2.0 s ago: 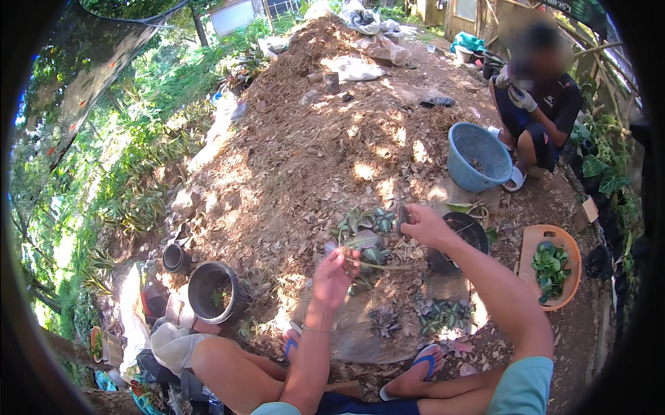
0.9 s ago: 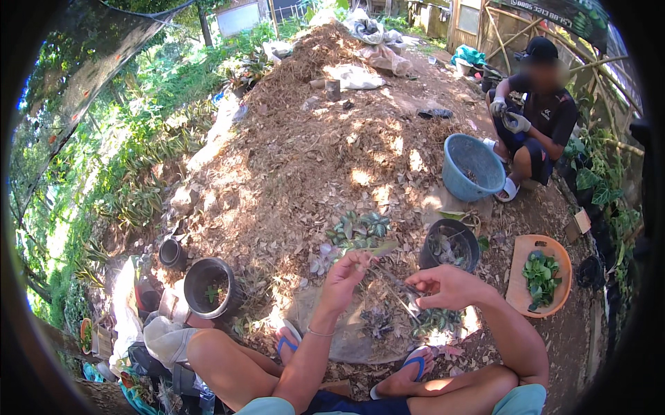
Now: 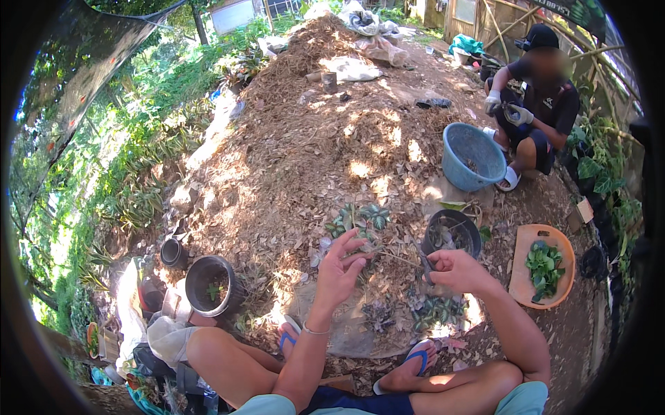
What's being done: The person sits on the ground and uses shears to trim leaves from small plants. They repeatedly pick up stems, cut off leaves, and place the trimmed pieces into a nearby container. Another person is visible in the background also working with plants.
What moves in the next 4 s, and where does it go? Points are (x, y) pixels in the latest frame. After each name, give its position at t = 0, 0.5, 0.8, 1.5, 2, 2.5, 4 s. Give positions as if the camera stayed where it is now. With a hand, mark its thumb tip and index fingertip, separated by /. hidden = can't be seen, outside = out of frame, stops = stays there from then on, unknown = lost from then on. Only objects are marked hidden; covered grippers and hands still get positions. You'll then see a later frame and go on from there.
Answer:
metal shears with dark handles: (424, 261) (431, 257) (454, 240) (445, 247) (461, 225) (420, 267) (425, 268)
small leafy plant cutting: hidden hidden hidden hidden (452, 234) (405, 266) (369, 257)
left hand: (363, 260)/(355, 230) (354, 256)/(349, 230) (267, 255)/(254, 240) (409, 294)/(414, 279) (403, 278)/(407, 276) (399, 274)/(407, 272) (372, 264)/(375, 255)
right hand: (429, 276)/(426, 264) (435, 274)/(433, 265) (453, 256)/(453, 250) (456, 259)/(452, 250) (460, 238)/(460, 223) (418, 272)/(410, 264) (446, 285)/(439, 266)

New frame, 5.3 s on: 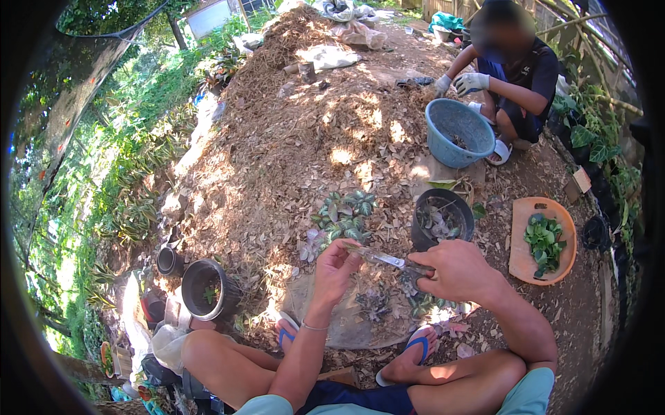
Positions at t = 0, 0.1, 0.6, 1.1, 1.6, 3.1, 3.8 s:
metal shears with dark handles: (403, 265) (403, 265) (406, 273) (410, 250) (428, 251) (435, 219) (462, 198)
small leafy plant cutting: (359, 251) (358, 251) (360, 249) (385, 263) (409, 267) hidden hidden
left hand: (359, 253)/(357, 246) (359, 253)/(358, 246) (359, 253)/(359, 249) (378, 263)/(376, 259) (302, 255)/(290, 248) (409, 293)/(409, 280) (406, 280)/(406, 269)
right hand: (425, 280)/(417, 264) (425, 281)/(417, 265) (427, 288)/(415, 272) (405, 268)/(406, 257) (422, 264)/(420, 256) (438, 231)/(437, 221) (460, 212)/(462, 200)

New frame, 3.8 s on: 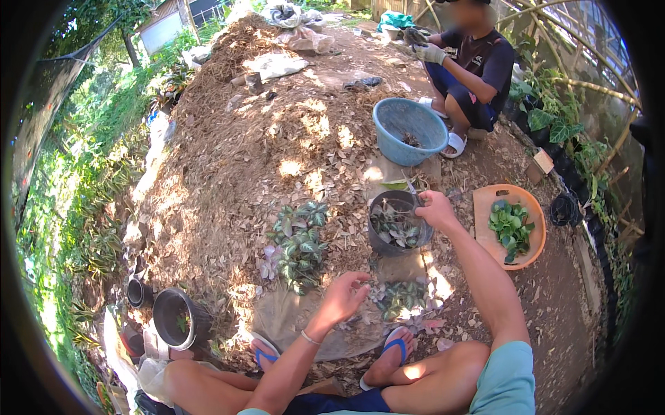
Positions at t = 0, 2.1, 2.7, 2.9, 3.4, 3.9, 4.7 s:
metal shears with dark handles: (417, 198) (334, 275) (340, 276) (342, 276) (350, 280) (351, 281) (358, 280)
plant cutting with purplish leaves: (401, 217) (294, 240) (304, 246) (308, 251) (314, 255) stops
left hand: (368, 288)/(367, 277) (287, 255)/(285, 247) (304, 265)/(294, 237) (303, 262)/(300, 242) (301, 259)/(306, 255) stops
right hand: (417, 212)/(417, 200) (353, 301)/(341, 271) (359, 298)/(345, 271) (360, 299)/(347, 272) (367, 301)/(354, 275) (370, 302)/(357, 278) (375, 293)/(362, 271)

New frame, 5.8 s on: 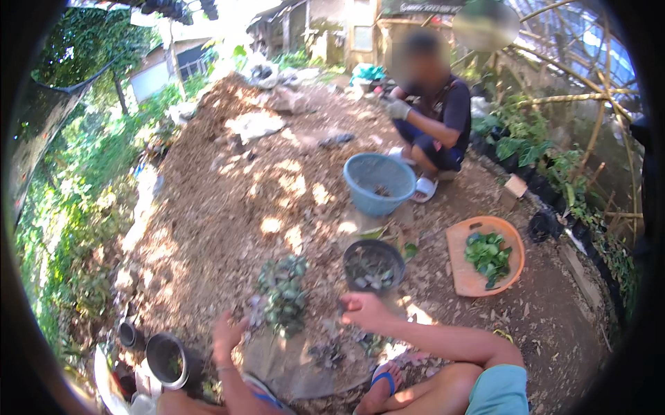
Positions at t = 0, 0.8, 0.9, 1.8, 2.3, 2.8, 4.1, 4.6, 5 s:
metal shears with dark handles: (342, 305) (338, 312) (340, 311) (366, 319) (364, 320) (355, 321) (373, 251) stops
left hand: (250, 320)/(232, 311) (330, 328)/(329, 322) (328, 329)/(328, 325) (321, 340)/(319, 337) (317, 351)/(325, 348) (334, 318)/(337, 308) (264, 285)/(271, 280) (274, 290)/(270, 284) (265, 298)/(262, 293)
right hand: (343, 318)/(340, 303) (338, 321)/(333, 308) (337, 323)/(332, 310) (368, 333)/(371, 321) (368, 332)/(369, 321) (366, 333)/(359, 322) (376, 269)/(382, 264) stops

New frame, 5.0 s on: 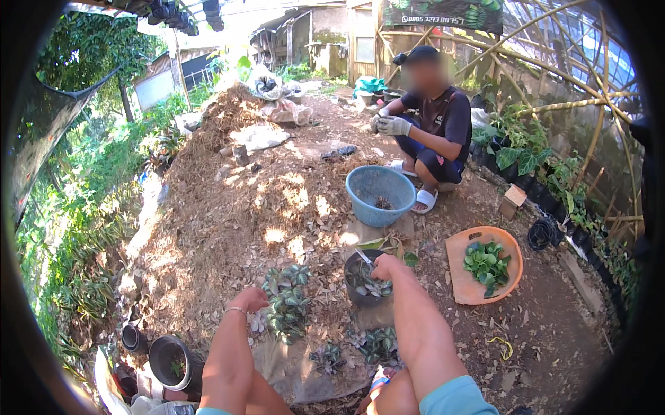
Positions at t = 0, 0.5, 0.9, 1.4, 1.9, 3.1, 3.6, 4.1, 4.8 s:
metal shears with dark handles: (370, 262) (370, 261) (370, 257) (399, 267) (370, 274) (383, 251) (388, 234) (333, 257) (317, 288)
plant cutting with green veined leaves: hidden hidden hidden hidden hidden (374, 269) (373, 242) (318, 272) (279, 286)
left hand: (268, 305)/(265, 300) (257, 307)/(252, 302) (251, 297)/(247, 289) (300, 303)/(300, 293) (303, 289)/(301, 280) (315, 291)/(315, 284) (313, 286)/(315, 282) (318, 281)/(314, 271) (283, 297)/(286, 291)
right hand: (374, 277)/(378, 271) (375, 276)/(379, 273) (374, 271)/(376, 265) (407, 276)/(408, 269) (381, 281)/(375, 273) (387, 259)/(386, 249) (382, 243)/(381, 235) (326, 272)/(326, 262) (318, 303)/(313, 291)

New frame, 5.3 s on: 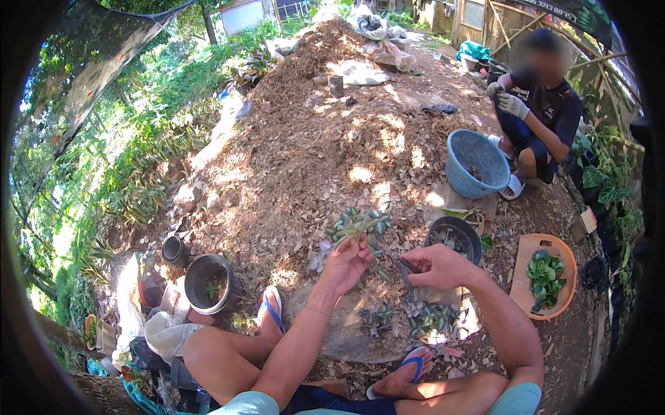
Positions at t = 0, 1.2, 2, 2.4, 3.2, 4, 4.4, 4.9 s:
metal shears with dark handles: (402, 266) (400, 261) (407, 238) (433, 215) (431, 217) (399, 251) (398, 256) (403, 256)
plant cutting with green veined leaves: (356, 228) (355, 221) (364, 230) (394, 249) (398, 255) (352, 222) (356, 215) (360, 225)
left hand: (353, 239)/(363, 236) (354, 233)/(352, 226) (369, 237)/(362, 225) (378, 253)/(385, 245) (393, 263)/(379, 253) (354, 233)/(349, 222) (355, 228)/(350, 216) (372, 231)/(367, 219)
right hand: (409, 282)/(398, 262) (411, 282)/(402, 255) (404, 251)/(399, 233) (416, 228)/(420, 216) (410, 233)/(416, 217) (397, 268)/(399, 245) (404, 273)/(398, 247) (407, 274)/(400, 246)

